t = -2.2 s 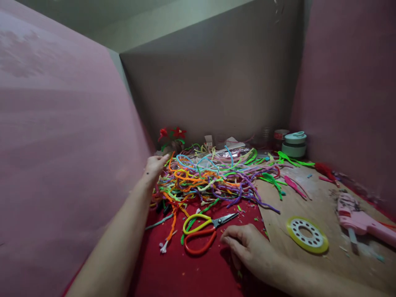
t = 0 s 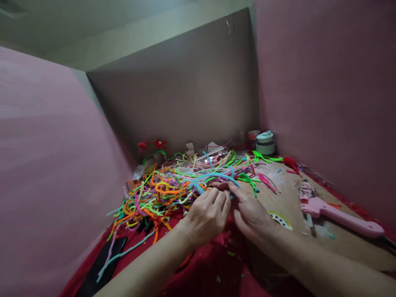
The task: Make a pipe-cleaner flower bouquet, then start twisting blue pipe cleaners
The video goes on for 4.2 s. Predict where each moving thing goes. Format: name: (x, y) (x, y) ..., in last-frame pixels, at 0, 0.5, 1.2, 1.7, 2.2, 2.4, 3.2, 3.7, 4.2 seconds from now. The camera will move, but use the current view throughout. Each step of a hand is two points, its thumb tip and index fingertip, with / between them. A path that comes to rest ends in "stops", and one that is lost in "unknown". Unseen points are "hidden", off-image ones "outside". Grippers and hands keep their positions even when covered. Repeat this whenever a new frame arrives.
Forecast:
bunch of blue pipe cleaners: (213, 177) (242, 220) (242, 216) (246, 188) (248, 208) (240, 223) (221, 247) (221, 244) (221, 242)
left hand: (226, 205)/(230, 199) (206, 159)/(204, 161) (218, 146)/(219, 148) (212, 180)/(211, 186) (194, 164)/(196, 163) (174, 168)/(176, 167) (155, 187)/(159, 180) (171, 208)/(177, 206) (171, 203)/(174, 205)
right hand: (228, 184)/(225, 188) (229, 187)/(233, 198) (229, 182)/(226, 188) (242, 169)/(241, 180) (241, 167)/(238, 171) (228, 184)/(227, 187) (222, 198)/(215, 207) (219, 205)/(215, 209) (217, 208)/(213, 212)

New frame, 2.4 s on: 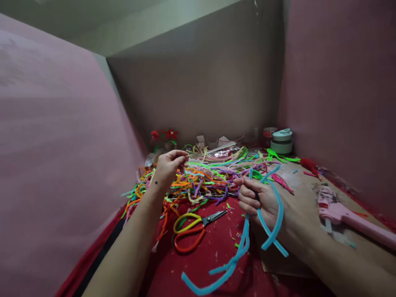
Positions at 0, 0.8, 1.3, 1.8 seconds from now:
bunch of blue pipe cleaners: (255, 216) (245, 234) (245, 231) (244, 231)
left hand: (187, 158)/(188, 156) (167, 174)/(170, 168) (179, 196)/(186, 194) (180, 191)/(183, 193)
right hand: (241, 178)/(239, 181) (233, 192)/(226, 199) (230, 197)/(225, 201) (227, 201)/(224, 203)

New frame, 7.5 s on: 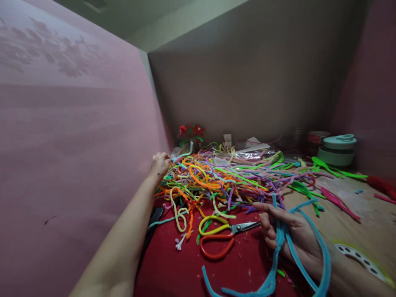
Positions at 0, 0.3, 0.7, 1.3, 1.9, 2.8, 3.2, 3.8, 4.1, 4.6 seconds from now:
bunch of blue pipe cleaners: (283, 235) (283, 237) (287, 240) (250, 205) (254, 199) (274, 196) (279, 195) (285, 194) (286, 194) (305, 184)
left hand: (173, 158)/(170, 154) (163, 147)/(166, 147) (176, 115)/(177, 113) (240, 160)/(240, 153) (221, 195)/(221, 200) (220, 201)/(223, 203) (217, 201)/(220, 201) (218, 204)/(222, 207) (218, 207)/(223, 209) (218, 209)/(220, 207)
right hand: (265, 210)/(258, 206) (266, 210)/(257, 206) (267, 208)/(259, 203) (239, 181)/(239, 182) (247, 177)/(249, 179) (268, 167)/(272, 171) (273, 163)/(277, 167) (280, 160)/(284, 163) (283, 159)/(286, 162) (304, 154)/(307, 155)

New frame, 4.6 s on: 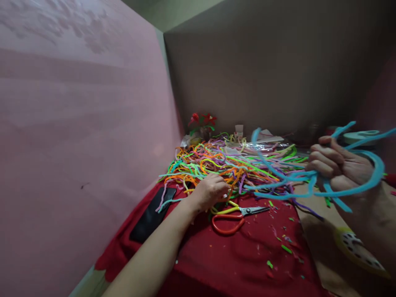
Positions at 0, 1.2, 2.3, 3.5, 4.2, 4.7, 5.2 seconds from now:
bunch of blue pipe cleaners: (322, 172) (294, 199) (292, 200) (278, 208) (277, 211) (275, 212) (262, 206)
left hand: (229, 192)/(230, 191) (221, 179)/(224, 172) (248, 155)/(248, 157) (231, 185)/(231, 186) (227, 179)/(232, 182) (228, 181)/(232, 185) (238, 186)/(243, 184)
right hand: (324, 143)/(329, 142) (286, 170)/(285, 172) (290, 166)/(287, 169) (271, 178)/(271, 178) (269, 182)/(269, 183) (266, 183)/(263, 181) (254, 182)/(256, 180)

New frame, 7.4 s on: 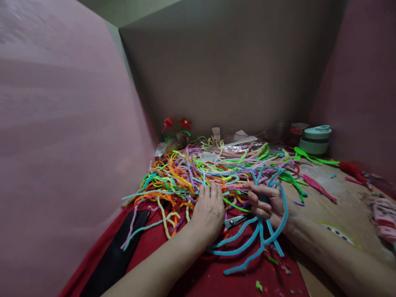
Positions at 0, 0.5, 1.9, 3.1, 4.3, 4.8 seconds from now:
bunch of blue pipe cleaners: (261, 219) (257, 217) (266, 227) (244, 204) (259, 201) (272, 200)
left hand: (220, 204)/(220, 186) (191, 176)/(197, 174) (269, 216)/(267, 205) (254, 216)/(253, 221) (233, 173)/(233, 177) (267, 158)/(263, 154)
right hand: (250, 189)/(246, 187) (248, 190)/(243, 189) (258, 174)/(256, 186) unknown

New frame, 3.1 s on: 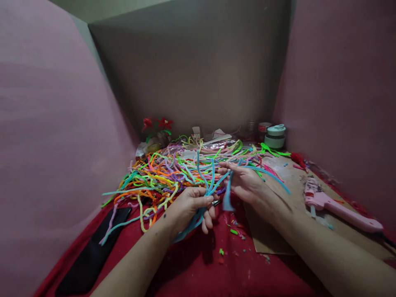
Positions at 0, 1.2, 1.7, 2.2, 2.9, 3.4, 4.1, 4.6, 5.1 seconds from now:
bunch of blue pipe cleaners: (210, 191) (225, 189) (234, 187) (247, 176) (269, 157) (253, 171) (251, 171) (248, 175) (242, 178)
left hand: (216, 200)/(217, 204) (203, 167)/(204, 171) (237, 154)/(234, 150) (233, 160)/(235, 161) (203, 142)/(203, 142) (185, 190)/(190, 183) (188, 190)/(186, 182) (186, 173)/(192, 164) (192, 162)/(192, 153)

